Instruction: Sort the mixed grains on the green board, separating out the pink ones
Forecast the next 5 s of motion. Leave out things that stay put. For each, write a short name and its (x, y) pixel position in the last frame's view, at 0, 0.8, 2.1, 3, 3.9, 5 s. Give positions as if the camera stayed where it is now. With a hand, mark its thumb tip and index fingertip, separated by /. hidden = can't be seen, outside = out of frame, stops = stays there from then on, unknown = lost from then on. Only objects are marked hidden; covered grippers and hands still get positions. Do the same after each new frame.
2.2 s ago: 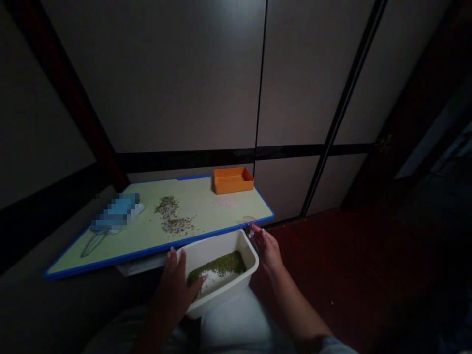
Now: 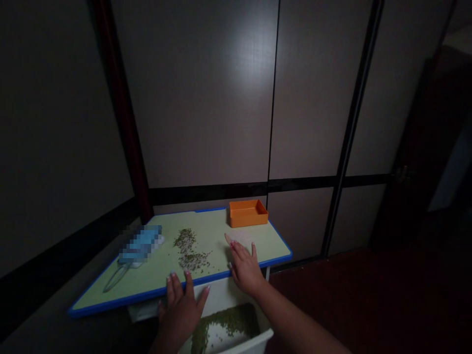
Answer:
clear plastic spoon: (237, 243) (236, 251) (238, 251) (225, 249) (227, 258) (218, 255)
left hand: (203, 288)/(186, 274) (207, 302)/(193, 277) (205, 303)/(188, 281) (182, 306)/(188, 275) (195, 297)/(181, 277) (197, 299)/(181, 277)
right hand: (232, 267)/(227, 247) (230, 273)/(234, 253) (229, 277)/(237, 251) (222, 287)/(224, 253) (239, 266)/(227, 258) (227, 249)/(221, 244)

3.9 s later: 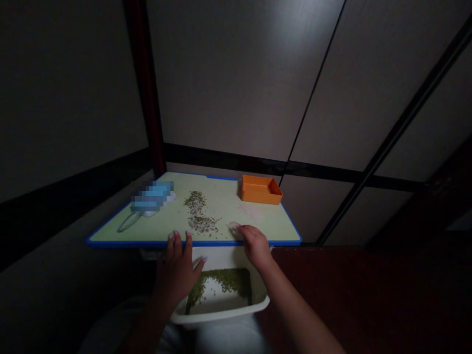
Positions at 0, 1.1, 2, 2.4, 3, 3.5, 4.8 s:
clear plastic spoon: (235, 228) (227, 223) (230, 226) (228, 225) (228, 228) (227, 227) (225, 232)
right hand: (247, 238)/(235, 228) (237, 220)/(231, 213) (242, 230)/(232, 217) (238, 226)/(231, 218) (240, 228)/(230, 221) (238, 227)/(230, 220) (227, 229)/(231, 225)

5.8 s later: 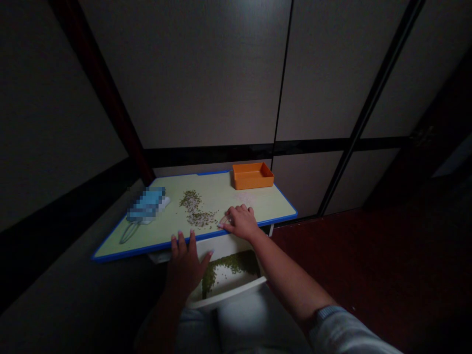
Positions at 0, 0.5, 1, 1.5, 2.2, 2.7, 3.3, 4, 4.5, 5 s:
clear plastic spoon: (224, 221) (224, 222) (225, 219) (224, 219) (221, 224) (219, 228) (223, 221) (226, 220) (223, 219) (230, 212)
right hand: (221, 225)/(228, 216) (221, 228)/(228, 216) (230, 216)/(233, 213) (227, 217)/(229, 219) (225, 223)/(227, 223) (220, 230)/(225, 231) (224, 223)/(227, 225) (226, 220)/(231, 223) (223, 221)/(228, 224) (231, 211)/(233, 215)

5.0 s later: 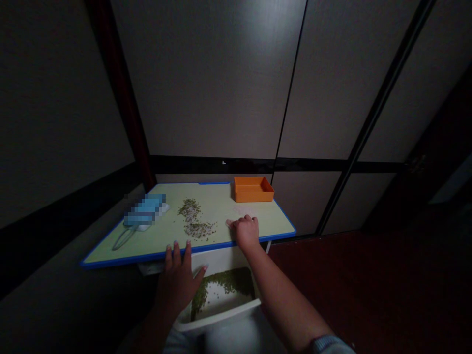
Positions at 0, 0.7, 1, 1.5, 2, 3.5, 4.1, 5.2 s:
right hand: (230, 224)/(232, 228) (226, 231)/(224, 224) (232, 226)/(229, 219) (230, 227)/(228, 223) (233, 228)/(226, 217) (241, 222)/(239, 223) (231, 230)/(229, 230) (235, 226)/(233, 228)

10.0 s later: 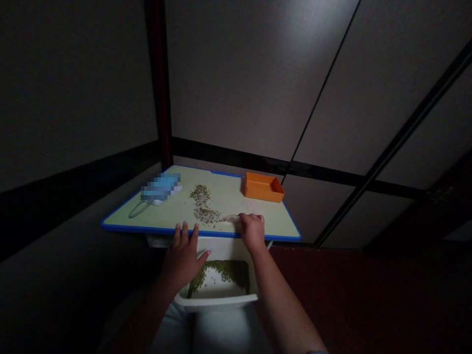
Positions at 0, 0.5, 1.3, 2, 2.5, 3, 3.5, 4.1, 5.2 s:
clear plastic spoon: (232, 218) (231, 218) (231, 219) (231, 217) (234, 214) (243, 211) (248, 210) (254, 204) (248, 207)
right hand: (242, 220)/(238, 220) (241, 220)/(237, 220) (242, 223)/(237, 221) (240, 221)/(237, 220) (239, 220)/(235, 219) (249, 216)/(247, 216) (257, 213)/(255, 212) (261, 201)/(260, 204) (254, 210)/(252, 211)

